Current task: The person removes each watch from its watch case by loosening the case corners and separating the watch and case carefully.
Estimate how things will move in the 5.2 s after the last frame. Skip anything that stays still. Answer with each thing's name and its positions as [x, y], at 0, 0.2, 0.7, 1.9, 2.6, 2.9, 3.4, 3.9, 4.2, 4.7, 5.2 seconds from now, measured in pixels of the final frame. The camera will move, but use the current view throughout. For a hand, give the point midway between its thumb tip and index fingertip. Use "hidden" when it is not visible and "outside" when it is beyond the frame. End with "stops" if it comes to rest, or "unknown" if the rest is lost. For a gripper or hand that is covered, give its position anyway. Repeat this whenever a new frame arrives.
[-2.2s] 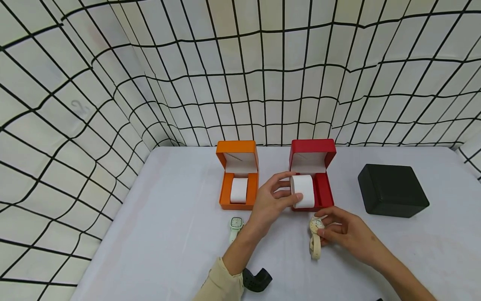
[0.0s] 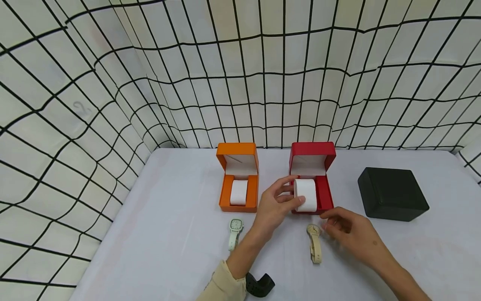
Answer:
right hand: [311, 221] [314, 209] [312, 197] [309, 194] stops

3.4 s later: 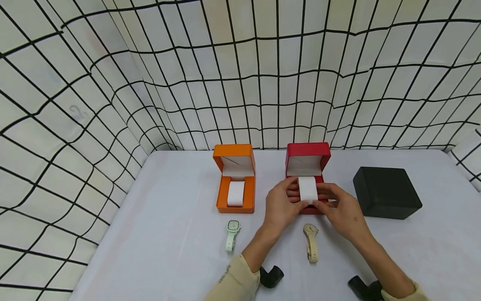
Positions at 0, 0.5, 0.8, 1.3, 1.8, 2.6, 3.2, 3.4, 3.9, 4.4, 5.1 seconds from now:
right hand: [305, 194] [305, 194] [305, 194] [305, 193] [304, 193] [304, 192] [304, 194] [305, 194] [304, 196] [304, 196] [322, 195]

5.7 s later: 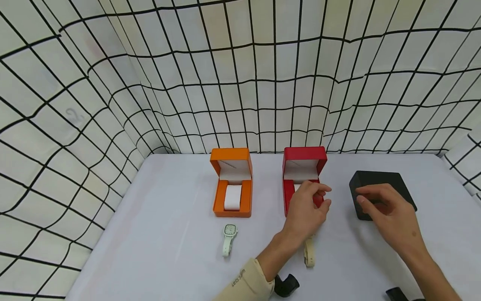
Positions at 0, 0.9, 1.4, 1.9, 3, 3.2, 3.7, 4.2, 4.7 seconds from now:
left hand: [320, 195] [338, 205] [343, 207] [350, 210] [358, 212] [358, 212] [359, 210] [357, 206] [357, 207]
right hand: [347, 194] [374, 193] [378, 194] [379, 194] [376, 193] [377, 193] [379, 191] [380, 191] [382, 187]

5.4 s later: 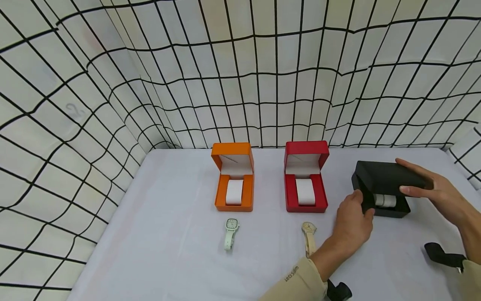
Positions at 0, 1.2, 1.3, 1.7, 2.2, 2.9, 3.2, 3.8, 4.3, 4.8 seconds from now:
black watch box: [388, 189] [387, 188] [387, 189] [386, 188] [385, 185] [385, 185] [384, 183] stops
right hand: [386, 171] [387, 166] [387, 166] [386, 163] [386, 157] [388, 154] [386, 152] [388, 146] [390, 149] [394, 147]

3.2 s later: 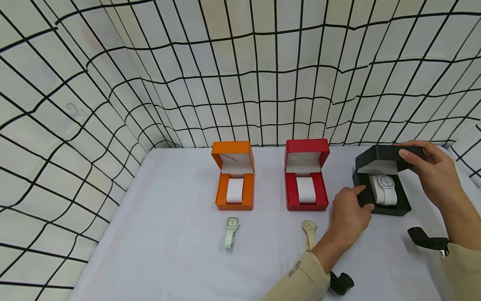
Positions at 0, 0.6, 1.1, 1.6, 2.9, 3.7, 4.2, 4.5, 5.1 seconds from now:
right hand: [387, 150] [389, 143] [391, 147] [395, 145] [373, 180] [370, 186] [371, 188] [373, 190] [376, 185]

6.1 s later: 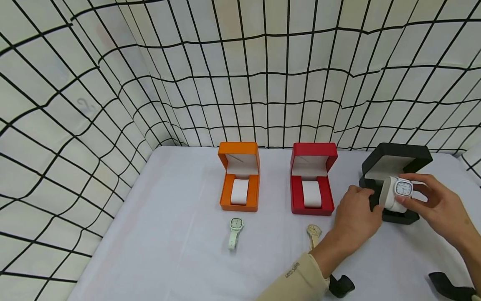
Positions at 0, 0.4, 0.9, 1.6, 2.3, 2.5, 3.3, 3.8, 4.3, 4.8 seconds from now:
white square-faced wristwatch: [403, 191] [403, 194] [402, 197] [400, 200] [401, 201] [401, 202] [401, 205] [408, 207] [410, 207] [412, 214]
white watch cushion: [393, 195] [393, 197] [393, 199] [391, 202] [389, 203] [389, 204] [388, 208] [386, 210] [389, 211] [386, 207]
left hand: [368, 198] [376, 192] [380, 191] [379, 196] [374, 197] [375, 198] [374, 201] [373, 202] [376, 202] [372, 198]
right hand: [385, 186] [385, 188] [388, 192] [381, 203] [382, 204] [382, 205] [381, 209] [386, 208] [393, 200] [395, 201]

